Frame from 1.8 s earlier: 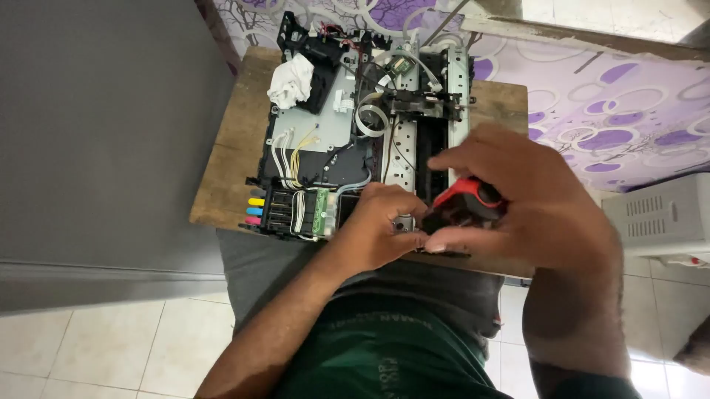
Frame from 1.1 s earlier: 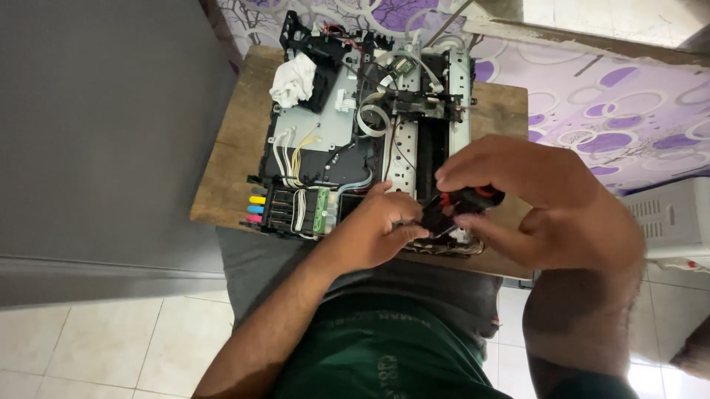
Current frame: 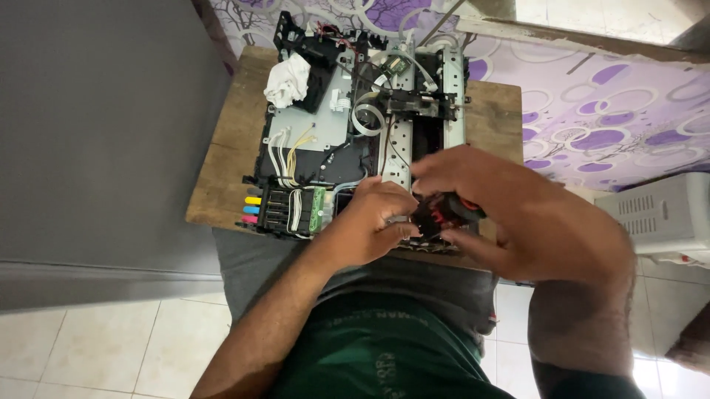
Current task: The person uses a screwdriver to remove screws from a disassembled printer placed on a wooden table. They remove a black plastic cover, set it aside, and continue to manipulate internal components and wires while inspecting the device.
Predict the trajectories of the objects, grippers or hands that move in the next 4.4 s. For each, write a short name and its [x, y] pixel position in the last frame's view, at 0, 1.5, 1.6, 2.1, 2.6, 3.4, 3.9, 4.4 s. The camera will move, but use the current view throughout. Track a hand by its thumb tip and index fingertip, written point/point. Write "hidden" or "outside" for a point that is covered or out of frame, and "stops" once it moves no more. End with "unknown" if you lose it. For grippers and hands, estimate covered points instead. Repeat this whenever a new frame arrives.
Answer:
black and red screwdriver: [437, 213] [465, 238] [484, 248] [295, 165] [225, 128] [222, 136] stops
disassembled printer: [361, 143] [361, 143] [361, 143] [361, 143] [361, 143] [361, 143] [366, 153] [390, 190]
left hand: [419, 231]/[417, 227] [440, 244]/[434, 238] [445, 255]/[437, 243] [313, 198]/[300, 145] [241, 139]/[220, 146] [227, 153]/[229, 148] [259, 196]/[265, 217] [308, 269]/[309, 271]
right hand: [445, 240]/[410, 189] [468, 263]/[463, 222] [496, 269]/[510, 217] [440, 282]/[482, 159] [484, 272]/[534, 222] [456, 274]/[506, 226] [474, 280]/[526, 237] [555, 265]/[555, 242]

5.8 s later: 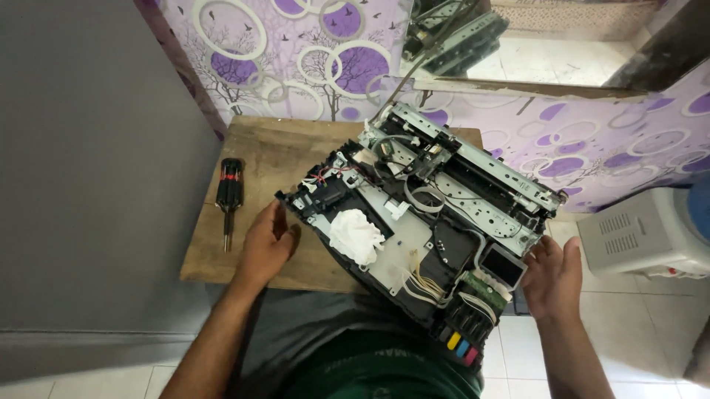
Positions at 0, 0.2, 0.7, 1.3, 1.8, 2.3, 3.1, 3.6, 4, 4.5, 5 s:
disassembled printer: [420, 223] [421, 221] [405, 235] [399, 239] [392, 230] stops
flat black plastic cover: [366, 219] [366, 219] [366, 219] [366, 219] [366, 219] [366, 219] [354, 260] [359, 255] [368, 249] [394, 242] [419, 233]
crumpled white tissue: [356, 236] [356, 236] [356, 236] [356, 236] [356, 236] [356, 236] [356, 236] [356, 236] [359, 283] [338, 303] [329, 295]
small black wired module: [327, 195] [327, 195] [327, 195] [327, 195] hidden hidden [279, 244] [293, 245] [297, 248] [297, 243] [280, 241]
left hand: [294, 227]/[278, 199] [295, 225]/[292, 203] [263, 283]/[271, 281] [261, 310]/[263, 291] [321, 277]/[303, 262] [314, 281]/[305, 271] [309, 251]/[305, 227] [318, 255]/[317, 237] [325, 257]/[324, 239] [326, 264]/[325, 245] [313, 284]/[327, 257]
right hand: [578, 244]/[540, 235] [577, 231]/[545, 225] [558, 183]/[520, 186] [533, 176]/[498, 178] [576, 229]/[534, 214] [538, 239]/[547, 213] [381, 270]/[383, 258] [380, 258]/[389, 262] [396, 251]/[385, 243] [424, 250]/[419, 238] [454, 241]/[452, 232]

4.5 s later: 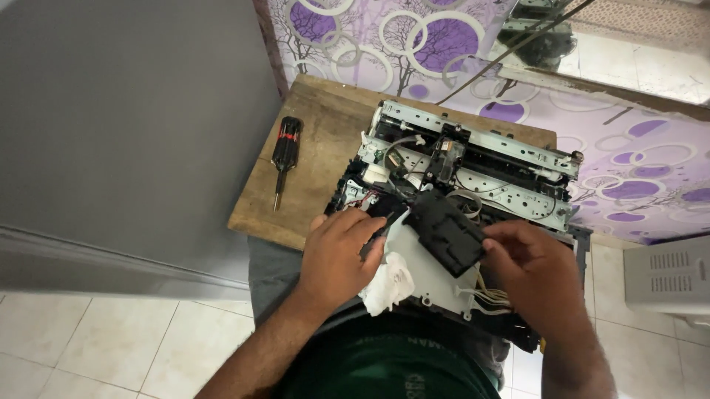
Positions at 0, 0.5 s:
flat black plastic cover: [447, 232] [477, 227]
left hand: [381, 241]/[384, 222] [373, 260]/[390, 236]
right hand: [487, 248]/[483, 234] [523, 245]/[522, 235]

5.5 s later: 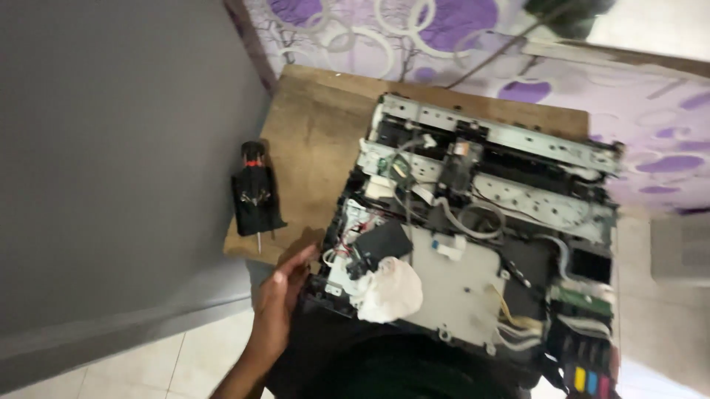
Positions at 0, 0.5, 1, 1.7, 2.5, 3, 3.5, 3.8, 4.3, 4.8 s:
disassembled printer: [468, 238] [464, 234] [464, 237] [465, 241] [445, 229] [453, 231] [462, 232] [468, 239] [513, 252] [499, 233]
left hand: [280, 272]/[312, 252] [285, 280]/[316, 253] [286, 276]/[315, 237] [315, 302]/[322, 234] [295, 259]/[312, 214] [298, 255]/[319, 208] [305, 254]/[328, 203] [312, 245]/[338, 195] [367, 186]/[396, 160] [362, 147]/[368, 127]

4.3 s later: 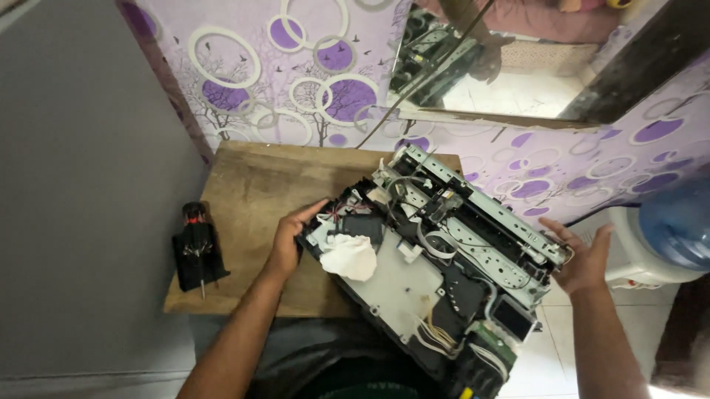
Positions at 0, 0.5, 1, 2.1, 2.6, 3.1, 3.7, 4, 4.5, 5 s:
disassembled printer: [429, 262] [419, 251] [412, 250] [374, 227] [361, 224] stops
left hand: [302, 223]/[325, 203] [295, 194]/[299, 180] [279, 211]/[268, 197] [277, 204]/[288, 195] [278, 204]/[263, 192] [356, 251]/[360, 243] [384, 241]/[379, 249] [371, 233]/[375, 245] [364, 238]/[376, 238] [368, 239]/[379, 244]
right hand: [614, 226]/[544, 217] [578, 226]/[529, 236] [599, 248]/[535, 246] [545, 304]/[483, 247] [501, 309]/[468, 253] [505, 318]/[468, 256] [487, 320]/[468, 259] [481, 316]/[467, 259] [477, 312]/[464, 259] [472, 312]/[463, 259]

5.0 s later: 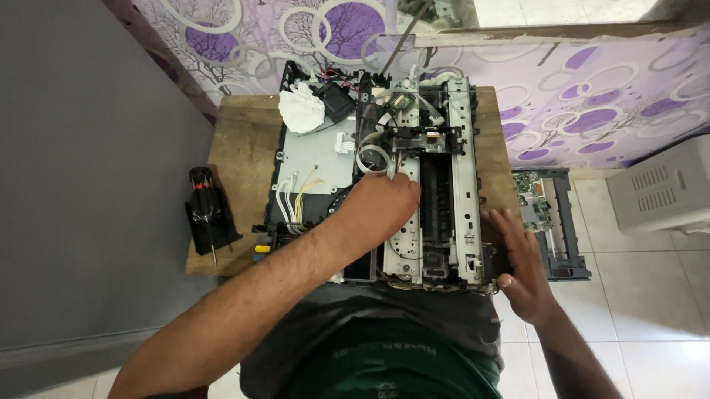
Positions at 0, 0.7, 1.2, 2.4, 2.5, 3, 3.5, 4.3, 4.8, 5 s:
left hand: [386, 200]/[398, 204] [412, 216]/[418, 224] [408, 241]/[414, 240] [394, 221]/[409, 222] [393, 223]/[408, 223] [392, 223]/[402, 227] [412, 225]/[411, 219] [415, 225]/[416, 216] [413, 221]/[410, 225] [414, 216]/[409, 224]
right hand: [506, 280]/[498, 218] [517, 279]/[494, 223] [530, 266]/[526, 218] [465, 257]/[468, 233] [464, 258]/[468, 232] [462, 260]/[466, 232] [448, 253]/[420, 243] [436, 243]/[421, 251] [413, 243]/[416, 235] [413, 240]/[415, 234]

